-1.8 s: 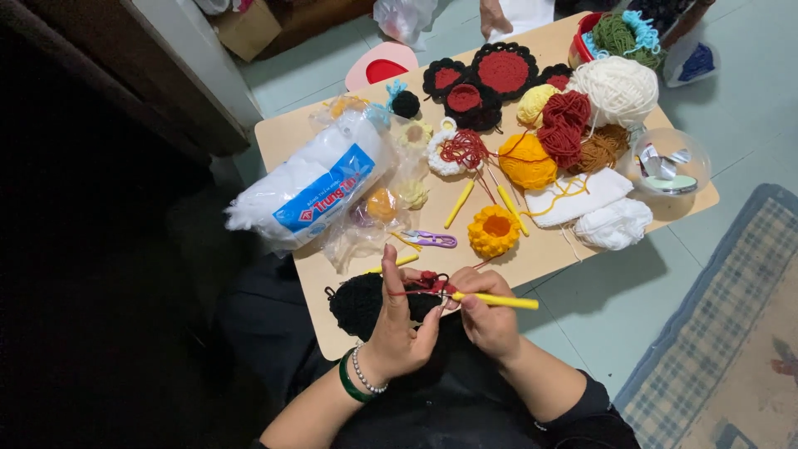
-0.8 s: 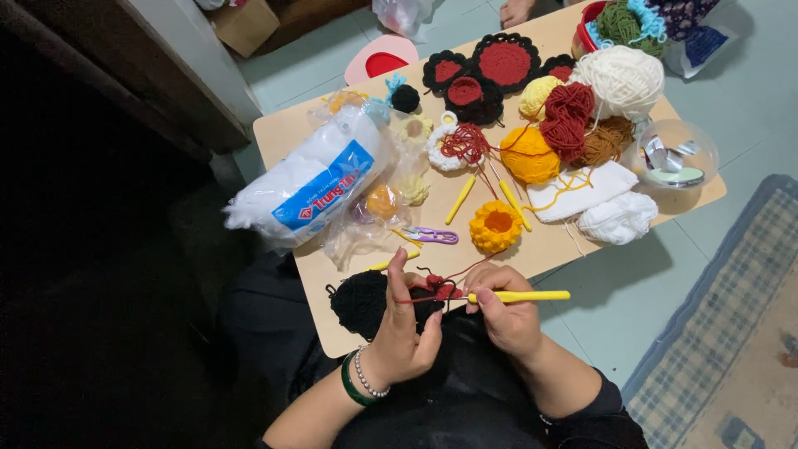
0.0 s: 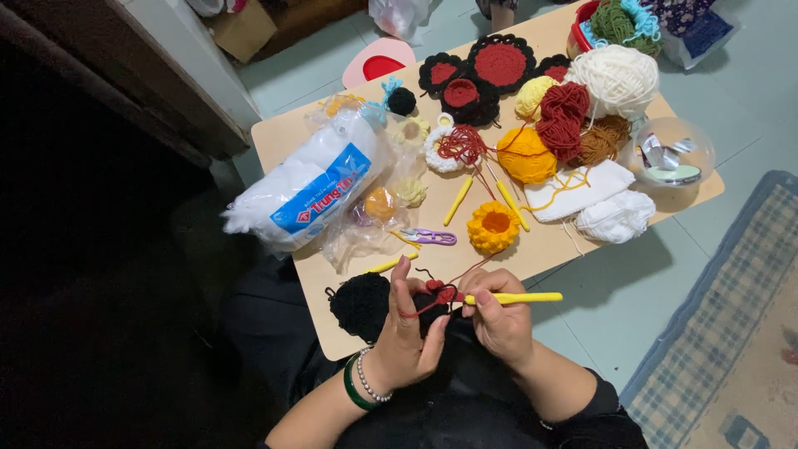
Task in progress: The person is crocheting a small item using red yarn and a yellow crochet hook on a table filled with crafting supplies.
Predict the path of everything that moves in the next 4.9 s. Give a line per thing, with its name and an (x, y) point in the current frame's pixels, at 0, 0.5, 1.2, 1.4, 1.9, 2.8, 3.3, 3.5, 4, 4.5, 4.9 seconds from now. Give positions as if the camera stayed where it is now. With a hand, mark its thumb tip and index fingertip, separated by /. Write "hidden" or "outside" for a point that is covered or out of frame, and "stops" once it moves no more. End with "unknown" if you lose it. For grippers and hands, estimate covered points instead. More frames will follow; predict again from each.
yellow crochet hook: (511, 298) (501, 314) (496, 307) (495, 302) (491, 290) (486, 301) (481, 308) (479, 302) (483, 290) (484, 296) (493, 307)
small red and black crochet piece: (438, 302) (431, 299) (426, 296) (423, 298) (427, 295) (424, 292) (422, 289) (417, 283) stops
left hand: (442, 316)/(404, 284) (440, 312)/(378, 294) (429, 310)/(368, 274) (434, 309)/(370, 287) (436, 310)/(370, 274) (425, 302)/(379, 283) (431, 301)/(373, 276) (424, 294)/(375, 297) (414, 294)/(355, 246) (413, 295)/(353, 246) (416, 301)/(372, 274)
right hand: (478, 290)/(474, 297) (478, 306)/(469, 304) (473, 301)/(460, 300) (474, 298)/(463, 300) (474, 283)/(464, 285) (466, 290)/(457, 292) (456, 299)/(447, 293) (459, 290)/(450, 292) (457, 278)/(449, 283) (454, 284)/(447, 288) (461, 294)/(458, 297)

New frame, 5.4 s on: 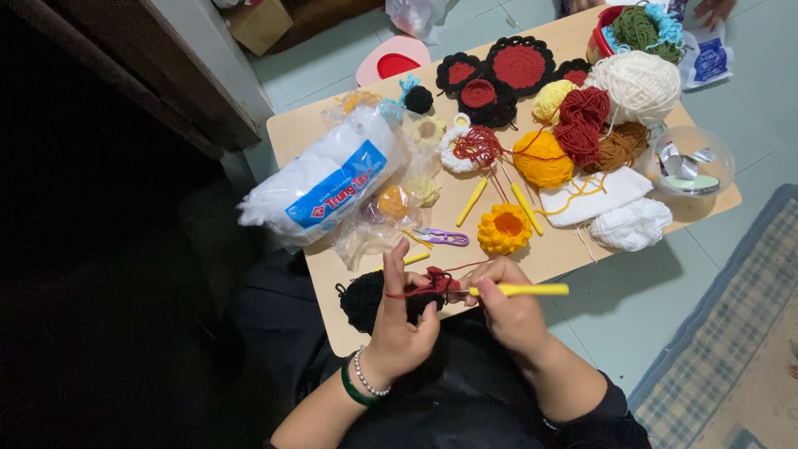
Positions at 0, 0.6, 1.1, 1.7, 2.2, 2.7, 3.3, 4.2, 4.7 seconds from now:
yellow crochet hook: (514, 289) (496, 276) (496, 324) (498, 292) (525, 295) (524, 298) (515, 288) (515, 295) (506, 280)
small red and black crochet piece: (431, 291) (427, 292) (430, 291) (434, 284) (463, 274) (464, 279) (454, 281) (461, 275) (451, 280)
left hand: (433, 304)/(390, 259) (430, 301)/(377, 249) (437, 304)/(378, 280) (436, 292)/(388, 328) (429, 327)/(427, 302) (453, 288)/(447, 280) (425, 281)/(425, 270) (448, 297)/(441, 256) (456, 298)/(437, 246)
right hand: (478, 280)/(477, 288) (475, 269)/(476, 282) (471, 304)/(462, 301) (477, 282)/(474, 285) (498, 278)/(496, 278) (494, 282)/(495, 280) (492, 271)/(490, 271) (488, 274)/(488, 273) (494, 269)/(485, 270)

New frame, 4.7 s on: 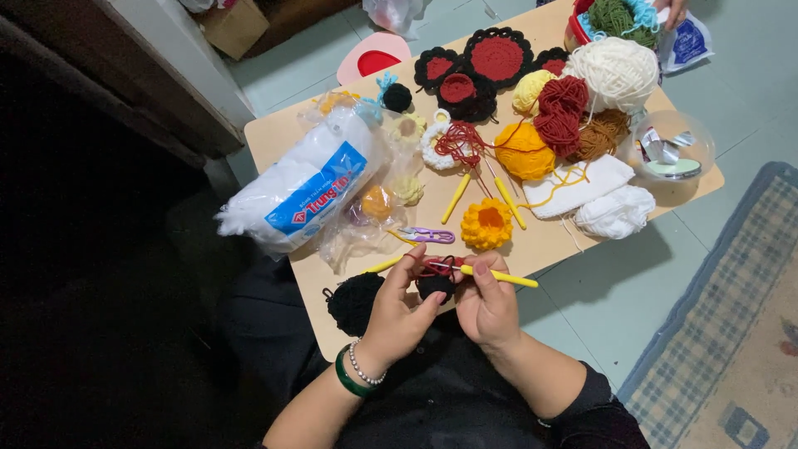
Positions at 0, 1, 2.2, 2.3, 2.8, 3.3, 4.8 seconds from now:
yellow crochet hook: (493, 274) (516, 302) (508, 323) (508, 326) (505, 329) (511, 308) (506, 310)
small red and black crochet piece: (438, 278) (428, 292) (429, 296) stops
left hand: (442, 296)/(421, 244) (440, 310)/(418, 252) (439, 314)/(418, 257) (438, 314)/(418, 258) (442, 317)/(421, 261) (439, 316)/(420, 262) (430, 308)/(409, 254)
right hand: (480, 264)/(471, 266) (481, 292)/(480, 296) (480, 310)/(470, 311) (482, 313)/(475, 311) (481, 317)/(476, 313) (488, 301)/(483, 301) (483, 304)/(477, 302)

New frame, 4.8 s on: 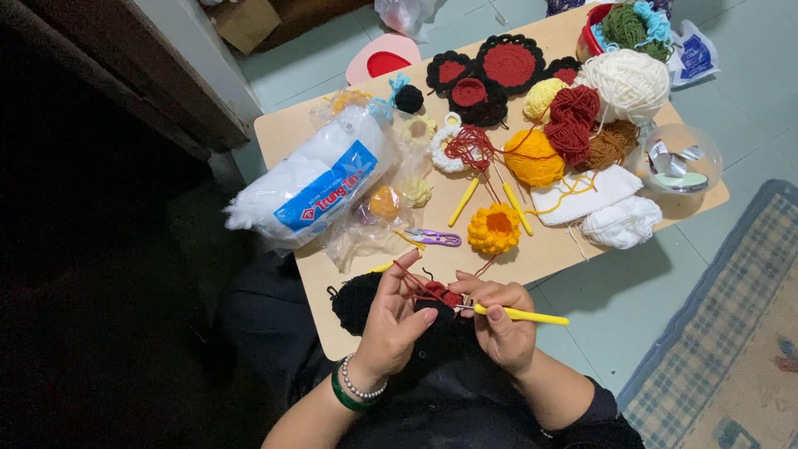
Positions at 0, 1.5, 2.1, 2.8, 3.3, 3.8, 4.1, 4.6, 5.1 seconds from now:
yellow crochet hook: (514, 314) (510, 306) (502, 320) (500, 291) (517, 317) (505, 336) (490, 347) (486, 352) (502, 335)
left hand: (437, 310)/(417, 255) (446, 313)/(381, 245) (427, 311)/(384, 245) (433, 307)/(370, 250) (436, 312)/(368, 256) (435, 309)/(370, 270) (434, 307)/(364, 262) (436, 312)/(372, 264) (436, 314)/(373, 270)
right hand: (491, 308)/(485, 306) (490, 298)/(484, 296) (470, 312)/(462, 308) (485, 286)/(480, 288) (487, 316)/(479, 312) (472, 321)/(470, 319) (465, 332)/(460, 323) (463, 340)/(461, 329) (479, 329)/(475, 323)

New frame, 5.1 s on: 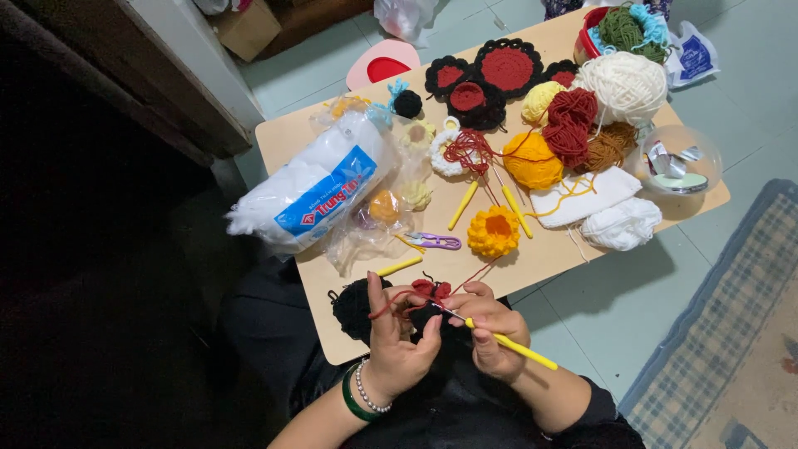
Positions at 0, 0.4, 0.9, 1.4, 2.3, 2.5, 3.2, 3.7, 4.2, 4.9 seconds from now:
yellow crochet hook: (501, 339) (506, 327) (500, 337) (475, 323) (501, 267) (520, 256) (490, 291) (479, 300) (492, 302) (497, 309)
small red and black crochet piece: (430, 304) (431, 302) (442, 303) (439, 296) (469, 244) (482, 234) (450, 259) (431, 279) (435, 286) (438, 293)
left hand: (436, 318)/(372, 275) (435, 320)/(372, 275) (439, 316)/(373, 260) (423, 301)/(417, 267) (411, 302)/(415, 268) (401, 297)/(405, 271) (442, 285)/(442, 282) (455, 300)/(424, 239) (442, 298)/(426, 246) (445, 308)/(430, 253)
right hand: (479, 333)/(475, 327) (483, 319)/(479, 313) (474, 325)/(469, 319) (453, 304)/(450, 290) (473, 253)/(465, 236) (492, 239)/(485, 222) (455, 274)/(446, 252) (452, 282)/(444, 262) (467, 292)/(459, 279) (475, 310)/(465, 300)

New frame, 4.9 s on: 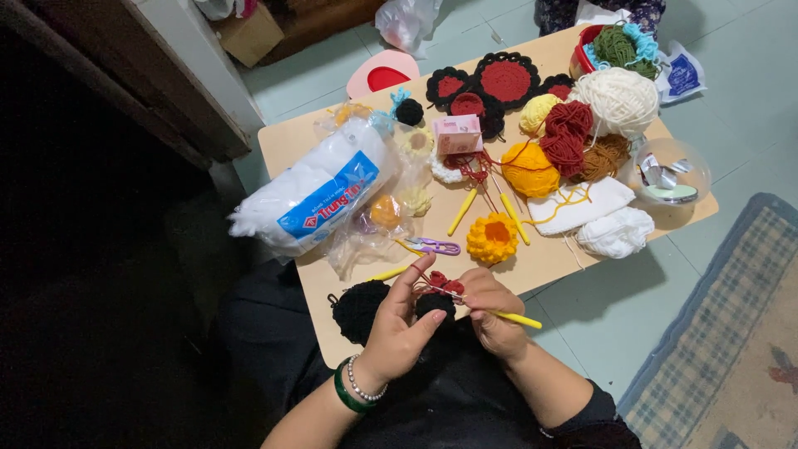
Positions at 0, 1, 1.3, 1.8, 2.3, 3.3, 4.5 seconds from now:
yellow crochet hook: (496, 313) (502, 305) (502, 302) (513, 348) (525, 300) (523, 349) (505, 361)
small red and black crochet piece: (438, 297) (438, 303) (438, 307) (442, 315) (443, 314) (437, 305) (441, 307)
left hand: (445, 312)/(431, 258) (444, 317)/(441, 267) (447, 325)/(443, 268) (449, 331)/(446, 274) (449, 331)/(448, 276) (444, 321)/(433, 267) (449, 326)/(432, 268)
right hand: (475, 314)/(464, 304) (479, 313)/(463, 307) (477, 305)/(466, 299) (469, 333)/(468, 333) (493, 303)/(491, 302) (482, 332)/(479, 327) (482, 347)/(481, 338)

